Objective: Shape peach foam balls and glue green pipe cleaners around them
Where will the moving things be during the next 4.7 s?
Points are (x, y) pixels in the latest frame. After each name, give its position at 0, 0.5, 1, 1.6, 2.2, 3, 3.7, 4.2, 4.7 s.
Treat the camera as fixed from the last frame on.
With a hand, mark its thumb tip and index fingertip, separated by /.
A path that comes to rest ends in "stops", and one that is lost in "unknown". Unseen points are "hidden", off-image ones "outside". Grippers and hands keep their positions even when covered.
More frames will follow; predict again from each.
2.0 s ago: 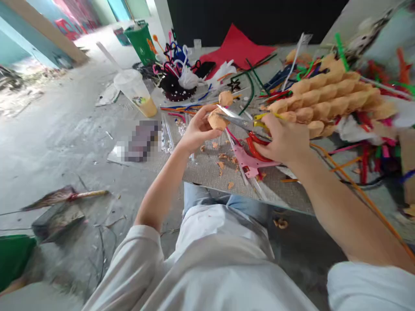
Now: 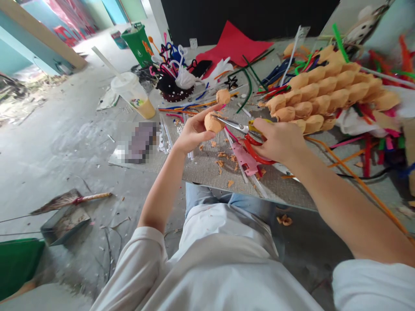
peach foam ball: (213, 123) (217, 125) (215, 124) (217, 126) (206, 114) (215, 129) (219, 125) (223, 126) (223, 125)
scissors with red and yellow handles: (247, 131) (247, 132) (247, 133) (246, 137) (254, 112) (254, 120) hidden hidden hidden
left hand: (217, 139)/(222, 108) (219, 139)/(222, 119) (219, 138)/(222, 117) (219, 141)/(222, 117) (211, 133)/(208, 102) (206, 106)/(222, 134) (217, 119)/(223, 122) (222, 124)/(230, 123) (223, 126)/(229, 123)
right hand: (241, 139)/(255, 132) (242, 141)/(254, 127) (243, 140)/(255, 131) (241, 139)/(251, 131) (251, 122)/(262, 104) (215, 139)/(209, 119) (227, 127)/(219, 117) (225, 133)/(220, 124) (227, 131)/(221, 121)

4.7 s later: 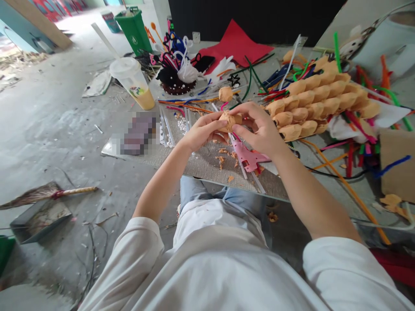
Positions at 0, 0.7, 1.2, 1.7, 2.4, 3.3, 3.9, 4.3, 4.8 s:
peach foam ball: (229, 121) (217, 115) (212, 111) (214, 113) (214, 115) (215, 115) (216, 116) (221, 116) (230, 122)
scissors with red and yellow handles: hidden (247, 118) (269, 112) (246, 125) (246, 126) (248, 125) (250, 124) (258, 120) (273, 123)
left hand: (229, 122)/(234, 119) (226, 123)/(223, 103) (207, 98)/(219, 97) (203, 98)/(220, 96) (202, 99)/(220, 98) (200, 96)/(220, 97) (202, 98)/(221, 97) (224, 118)/(230, 106) (234, 130)/(237, 110)
right hand: (232, 127)/(227, 116) (244, 125)/(252, 115) (255, 121)/(277, 106) (239, 138)/(251, 124) (238, 137)/(251, 129) (246, 135)/(255, 128) (243, 134)/(254, 125) (252, 129)/(264, 114) (231, 123)/(229, 108)

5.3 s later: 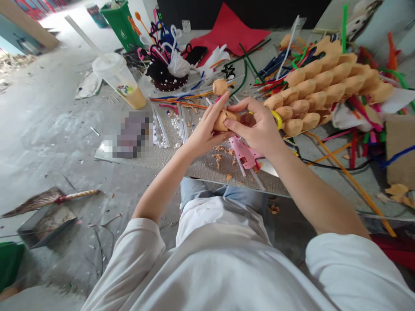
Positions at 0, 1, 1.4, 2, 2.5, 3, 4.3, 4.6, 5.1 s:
peach foam ball: (224, 121) (227, 125) (227, 128) stops
left hand: (233, 136)/(230, 94) (231, 135)/(233, 107) (229, 140)/(236, 111) (233, 144)/(236, 113) (237, 142)/(238, 113) (234, 140)/(235, 112) (231, 143)/(234, 116) (230, 143)/(233, 115) (227, 144)/(234, 119)
right hand: (222, 123)/(229, 115) (224, 129)/(229, 122) (228, 130)/(228, 122) (228, 138)/(232, 127) (226, 127)/(235, 125) (228, 126)/(228, 124) (230, 135)/(225, 123) (228, 136)/(225, 124) (230, 138)/(228, 127)

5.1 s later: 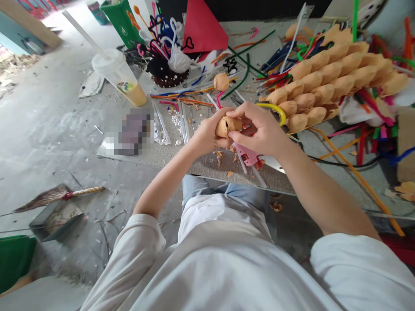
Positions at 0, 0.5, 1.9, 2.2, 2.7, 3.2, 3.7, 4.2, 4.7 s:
peach foam ball: (228, 127) (227, 126) (246, 133) (238, 151) (227, 149) (222, 154) (217, 179) (219, 190) (220, 181)
left hand: (228, 140)/(235, 114) (234, 139)/(236, 113) (218, 153)/(210, 96) (210, 135)/(237, 137) (228, 157)/(224, 132) (189, 147)/(208, 129) (198, 164)/(213, 167) (198, 176)/(222, 179) (211, 179)/(231, 177)
right hand: (230, 134)/(228, 122) (229, 124)/(229, 125) (253, 143)/(257, 114) (250, 168)/(248, 136) (228, 170)/(220, 124) (230, 161)/(218, 130) (206, 197)/(227, 166) (216, 196)/(229, 180) (229, 181)/(231, 173)

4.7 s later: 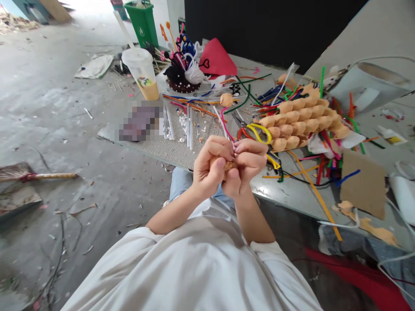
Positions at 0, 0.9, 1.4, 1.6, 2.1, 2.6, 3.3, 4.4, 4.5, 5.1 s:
peach foam ball: (224, 166) (219, 157) (206, 150) (204, 150) (191, 148) (197, 147) (195, 150) (200, 159) stops
scissors with red and yellow handles: (252, 131) (252, 131) (248, 133) (248, 132) (264, 119) (236, 165) (236, 167) (245, 169) (244, 168) (243, 165)
left hand: (219, 162)/(232, 164) (217, 163)/(218, 147) (217, 169)/(212, 136) (204, 158)/(212, 133) (182, 149)/(204, 137) (192, 156)/(208, 132) (195, 163)/(208, 135) (213, 175)/(216, 146) (212, 174)/(215, 145) (218, 180)/(213, 145)
right hand: (230, 168)/(232, 162) (226, 166)/(225, 156) (245, 138)/(248, 135) (242, 140)/(250, 134) (259, 133)/(267, 125) (234, 177)/(239, 161) (236, 177)/(242, 170) (244, 179)/(255, 165) (243, 178)/(255, 166) (244, 176)/(254, 167)

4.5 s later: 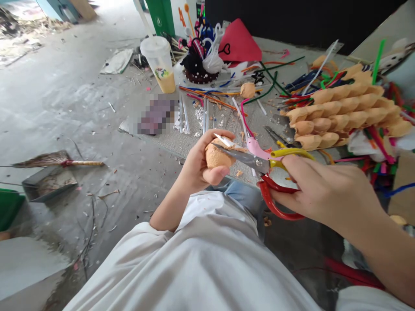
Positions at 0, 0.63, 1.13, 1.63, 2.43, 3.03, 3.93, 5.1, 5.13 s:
peach foam ball: (219, 155) (221, 155) (234, 116) (254, 108) (258, 107) (260, 106) (263, 110) (255, 113) (255, 113)
scissors with red and yellow handles: (268, 168) (266, 165) (278, 118) (283, 119) (295, 120) stops
left hand: (233, 174)/(236, 141) (239, 181)/(234, 141) (237, 136)/(242, 100) (256, 85)/(265, 105) (247, 88)/(270, 108) (258, 122)/(266, 88) (261, 124)/(270, 94) (256, 103)/(267, 98) (256, 103)/(268, 99)
right hand: (267, 180)/(281, 167) (267, 177)/(279, 167) (276, 120)/(287, 110) (257, 113)/(256, 91) (258, 114)/(265, 94) (268, 111)/(271, 92) (265, 112)/(264, 102) (257, 108)/(250, 107) (257, 109)/(250, 108)

